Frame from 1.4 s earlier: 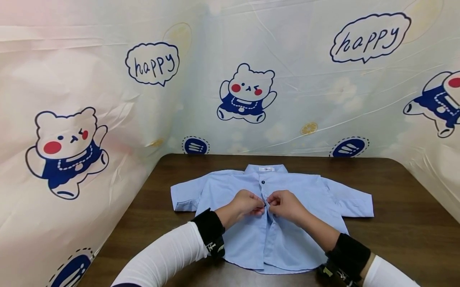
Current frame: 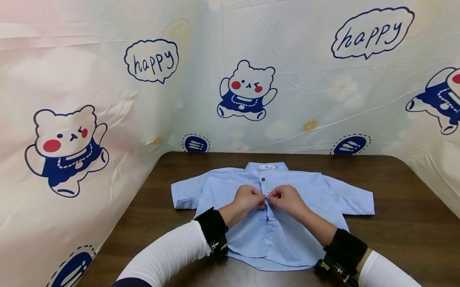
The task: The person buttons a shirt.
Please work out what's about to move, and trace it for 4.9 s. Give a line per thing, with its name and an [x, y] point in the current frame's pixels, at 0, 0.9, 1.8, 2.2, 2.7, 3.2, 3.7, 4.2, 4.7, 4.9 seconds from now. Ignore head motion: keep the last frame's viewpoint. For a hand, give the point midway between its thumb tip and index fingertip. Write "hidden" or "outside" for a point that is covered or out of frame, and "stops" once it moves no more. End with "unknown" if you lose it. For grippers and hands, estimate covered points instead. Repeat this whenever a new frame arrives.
light blue button-up shirt: [268, 211] [268, 211] [268, 211] [267, 208] [266, 205] [266, 205] [264, 197] [266, 198] [265, 203] [265, 204]
left hand: [259, 200] [259, 199] [218, 201] [211, 205] [209, 189] [209, 173] [205, 165] [197, 162] [189, 221] [187, 233]
right hand: [263, 200] [263, 198] [291, 205] [299, 205] [302, 192] [305, 170] [305, 162] [320, 166] [333, 233] [335, 244]

